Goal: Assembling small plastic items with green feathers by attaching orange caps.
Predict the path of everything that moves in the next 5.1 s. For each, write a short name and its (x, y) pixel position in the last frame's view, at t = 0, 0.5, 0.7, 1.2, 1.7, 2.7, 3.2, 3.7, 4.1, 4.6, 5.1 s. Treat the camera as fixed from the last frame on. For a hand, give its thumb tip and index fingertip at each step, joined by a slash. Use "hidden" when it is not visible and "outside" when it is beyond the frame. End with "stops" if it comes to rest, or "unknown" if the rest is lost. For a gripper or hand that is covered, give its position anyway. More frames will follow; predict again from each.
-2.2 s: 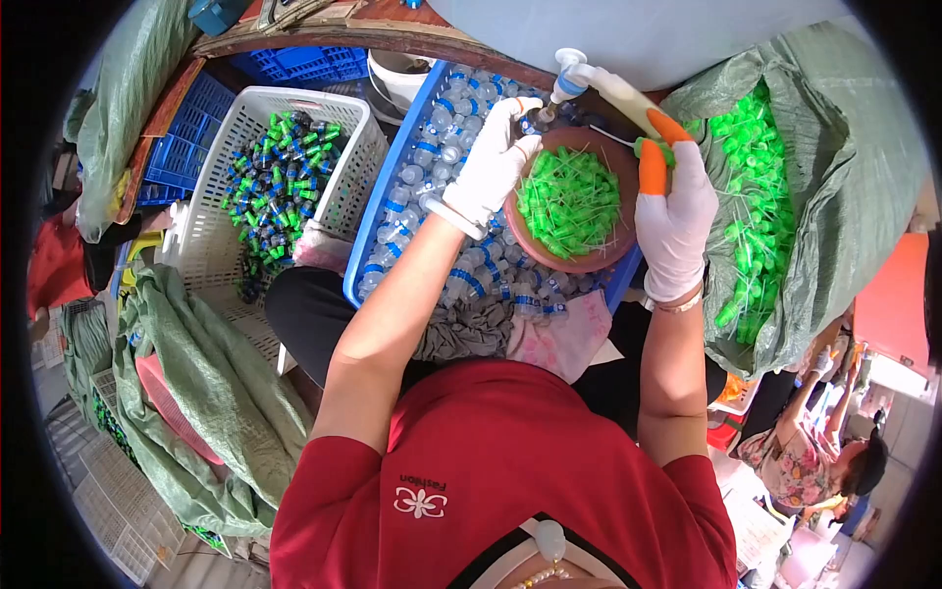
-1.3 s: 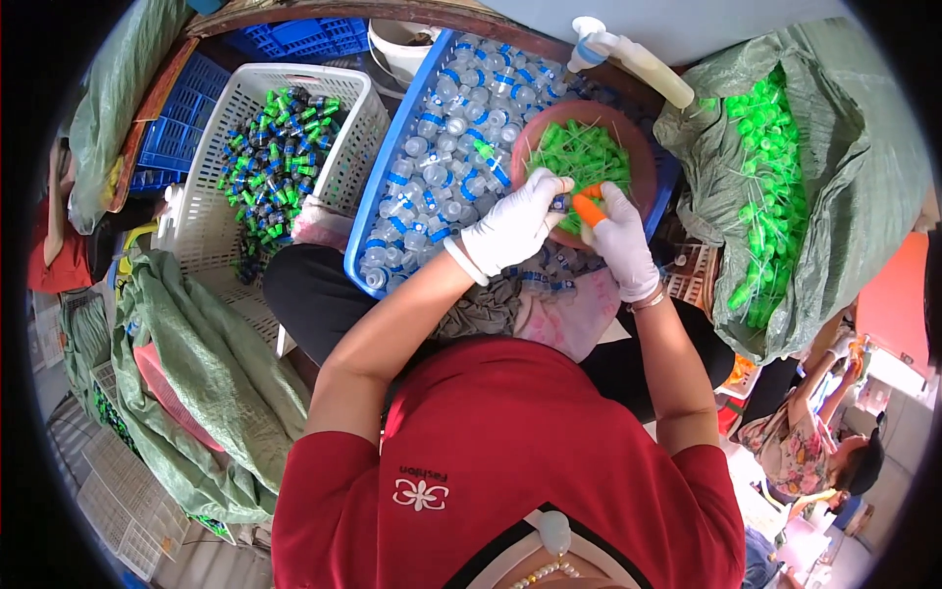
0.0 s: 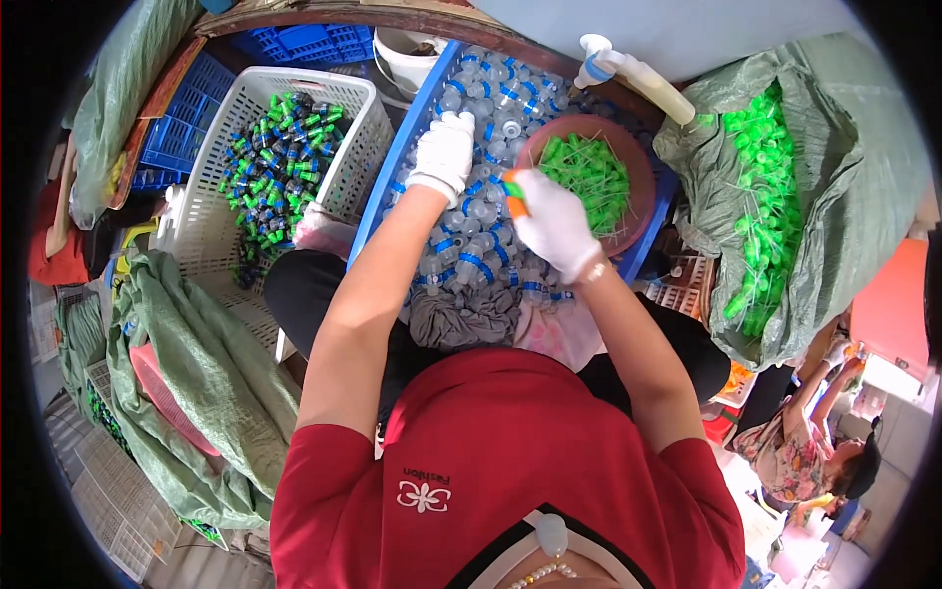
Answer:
cream tap lever: (655, 87) (647, 83) (639, 89) (633, 86) (647, 86) (656, 86) stops
small blue-banded bottle: hidden (555, 101) (556, 103) (554, 103) (544, 112) (545, 212) (540, 213) (388, 165) hidden hidden hidden
green cap with stem: (512, 187) (678, 137) (673, 136) (669, 134) (674, 142) (570, 214) (563, 215) (413, 163) hidden hidden hidden
small blue-banded bottle: hidden hidden hidden hidden hidden hidden hidden hidden (464, 161) (510, 173) (549, 128)
green cap with stem: hidden hidden hidden hidden hidden hidden hidden hidden (555, 234) (566, 202) (602, 175)
left hand: (458, 139)/(464, 118) (560, 124)/(564, 87) (565, 121)/(565, 86) (564, 120)/(564, 92) (554, 129)/(555, 98) (551, 231)/(557, 204) (542, 225)/(545, 201) (405, 190)/(403, 160) (478, 180)/(480, 168) (510, 194)/(511, 159) (550, 138)/(549, 106)
right hand: (512, 205)/(513, 186) (659, 138)/(675, 118) (662, 134)/(668, 106) (654, 138)/(662, 114) (654, 142)/(675, 111) (565, 205)/(564, 202) (564, 210)/(559, 205) (555, 232)/(562, 217) (555, 243)/(559, 228) (559, 215)/(568, 193) (592, 179)/(598, 159)

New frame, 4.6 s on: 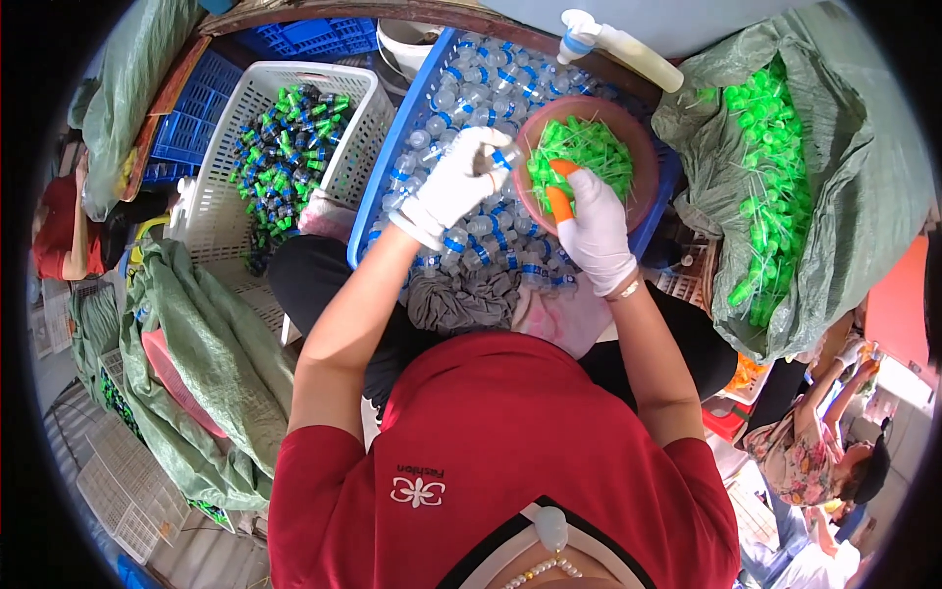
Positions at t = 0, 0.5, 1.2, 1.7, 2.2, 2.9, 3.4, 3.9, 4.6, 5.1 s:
cream tap lever: (640, 56) (640, 56) (623, 61) (621, 62) (637, 60) (641, 61) (641, 61) (641, 61) (641, 61) (621, 60)
small blue-banded bottle: (503, 156) (539, 108) (542, 82) (542, 82) (537, 93) (584, 189) (543, 213) hidden hidden hidden
green cap with stem: (561, 184) (594, 154) (662, 114) (661, 113) (679, 124) (608, 182) (568, 215) hidden hidden hidden
green cap with stem: hidden hidden hidden hidden hidden hidden hidden (579, 157) (661, 121) (658, 113)
left hand: (504, 176)/(504, 142) (539, 118)/(538, 88) (556, 106)/(549, 65) (555, 107)/(551, 67) (548, 114)/(545, 78) (580, 205)/(588, 170) (550, 232)/(556, 200) (417, 157)/(420, 130) (546, 102)/(547, 66) (553, 103)/(553, 68)
right hand: (554, 197)/(563, 174) (584, 159)/(589, 138) (650, 109)/(653, 85) (647, 110)/(653, 84) (651, 116)/(674, 84) (594, 183)/(596, 176) (566, 220)/(575, 204) (583, 164)/(586, 154) (643, 126)/(655, 97) (644, 113)/(650, 88)

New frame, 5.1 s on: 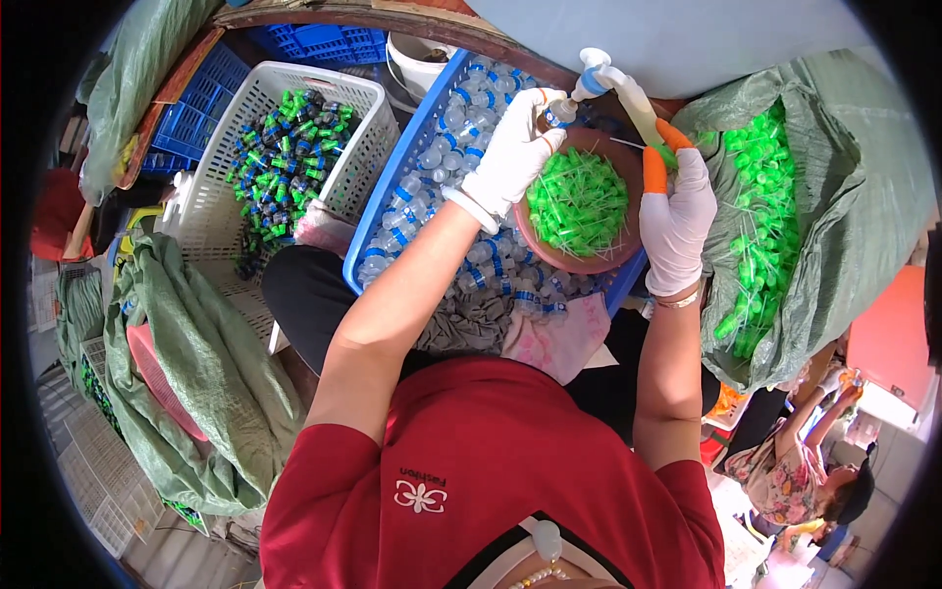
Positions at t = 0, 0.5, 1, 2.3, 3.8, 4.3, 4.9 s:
small blue-banded bottle: (558, 112) (556, 114) (569, 183) hidden hidden hidden hidden
green cap with stem: (664, 155) (665, 155) (599, 175) hidden hidden hidden hidden
left hand: (562, 135)/(565, 100) (561, 134)/(563, 101) (579, 205)/(588, 171) (412, 176)/(411, 146) (558, 130)/(557, 93) (558, 130)/(554, 97) (549, 140)/(547, 105)
right hand: (651, 153)/(660, 130) (653, 153)/(662, 130) (598, 180)/(605, 171) (613, 211)/(611, 197) (658, 157)/(666, 126) (652, 155)/(659, 123) (650, 161)/(665, 129)

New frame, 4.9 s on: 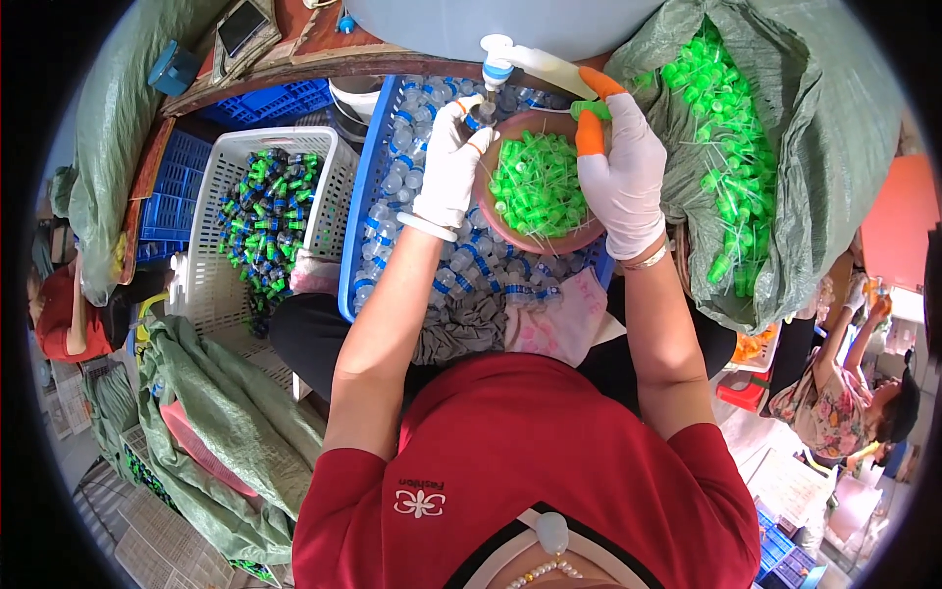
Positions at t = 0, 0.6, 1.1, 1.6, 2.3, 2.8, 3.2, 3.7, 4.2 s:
small blue-banded bottle: (478, 115) (523, 191) (522, 220) (514, 252) hidden hidden hidden hidden hidden
green cap with stem: (590, 110) (549, 183) (550, 220) (536, 250) hidden hidden hidden hidden hidden
small blue-banded bottle: hidden hidden hidden hidden (451, 160) (481, 115) (488, 107) (489, 108) (491, 136)
green cap with stem: hidden hidden hidden hidden hidden (585, 158) (598, 115) (594, 115) (580, 130)
left hand: (491, 134)/(480, 101) (530, 206)/(527, 175) (531, 238)/(532, 206) (520, 269)/(525, 243) (451, 171)/(452, 155) (496, 133)/(487, 103) (505, 125)/(492, 89) (504, 125)/(492, 92) (496, 148)/(490, 114)
right hand: (584, 125)/(586, 88) (539, 192)/(540, 175) (543, 227)/(547, 212) (525, 263)/(527, 245) (588, 205)/(578, 193) (571, 165)/(576, 145) (585, 118)/(585, 83) (585, 117)/(584, 84) (564, 138)/(575, 107)

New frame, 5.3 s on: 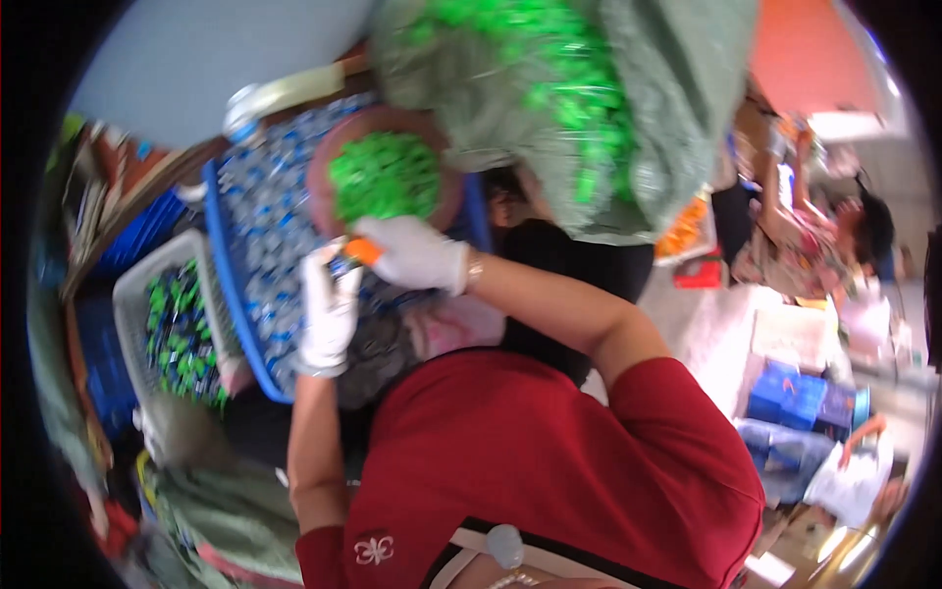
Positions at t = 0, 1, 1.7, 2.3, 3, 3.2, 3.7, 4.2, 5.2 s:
cream tap lever: (297, 90) (297, 90) (305, 90) (312, 91) (322, 73) stops
small blue-banded bottle: hidden hidden (281, 153) (284, 154) (342, 210) (373, 223) (372, 248) (368, 292) hidden
green cap with stem: hidden (374, 181) (370, 112) (369, 111) (352, 184) (391, 193) (395, 230) (390, 274) hidden
left hand: (350, 268)/(338, 246) (291, 207)/(284, 184) (296, 157)/(272, 131) (302, 162)/(277, 136) (354, 224)/(339, 188) (386, 232)/(370, 200) (377, 253)/(365, 225) (380, 299)/(366, 276) (290, 185)/(275, 151)
right hand: (357, 256)/(364, 247) (392, 190)/(385, 177) (360, 111)/(342, 82) (357, 114)/(340, 87) (352, 187)/(348, 170) (383, 198)/(383, 182) (390, 241)/(386, 228) (382, 282)/(375, 268) (360, 165)/(358, 142)

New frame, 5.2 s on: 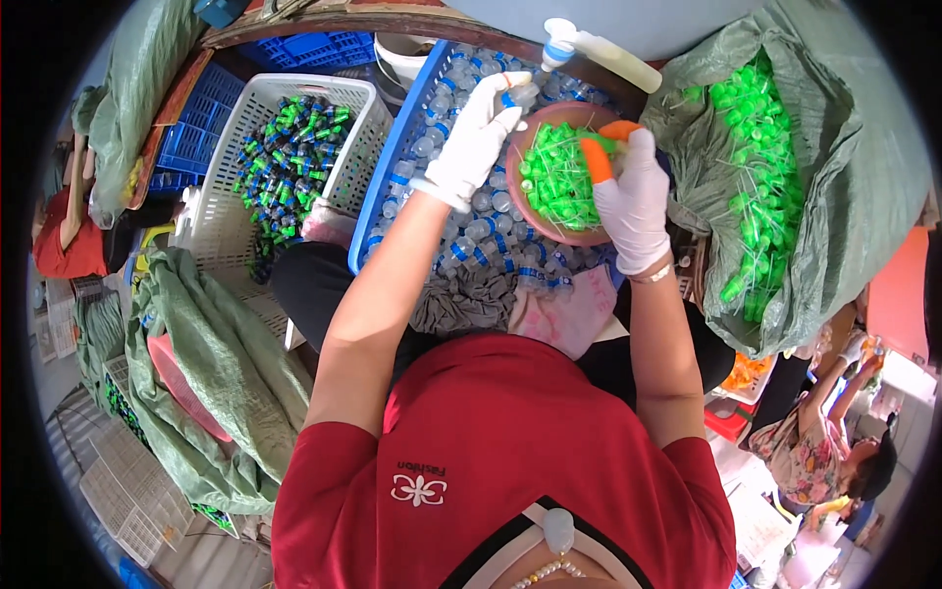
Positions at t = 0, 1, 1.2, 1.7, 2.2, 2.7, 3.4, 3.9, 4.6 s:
small blue-banded bottle: (518, 97) (535, 89) (533, 90) (515, 129) (498, 165) hidden hidden hidden hidden
green cap with stem: (601, 143) (639, 118) (637, 119) (577, 152) (529, 181) hidden hidden hidden hidden
small blue-banded bottle: hidden hidden hidden hidden hidden hidden hidden (500, 119) (537, 87)
green cap with stem: hidden hidden hidden hidden hidden hidden (552, 142) (617, 160) (643, 118)
left hand: (516, 116)/(522, 81) (545, 106)/(542, 77) (544, 107)/(539, 78) (522, 185)/(528, 149) (499, 183)/(504, 153) (500, 232)/(509, 203) (456, 170)/(458, 149) (499, 134)/(503, 103) (542, 107)/(535, 71)
right hand: (594, 149)/(605, 132) (630, 120)/(634, 88) (631, 117)/(634, 83) (532, 186)/(551, 169) (522, 187)/(537, 178) (522, 221)/(521, 214) (553, 147)/(561, 134) (613, 168)/(616, 148) (637, 127)/(637, 93)

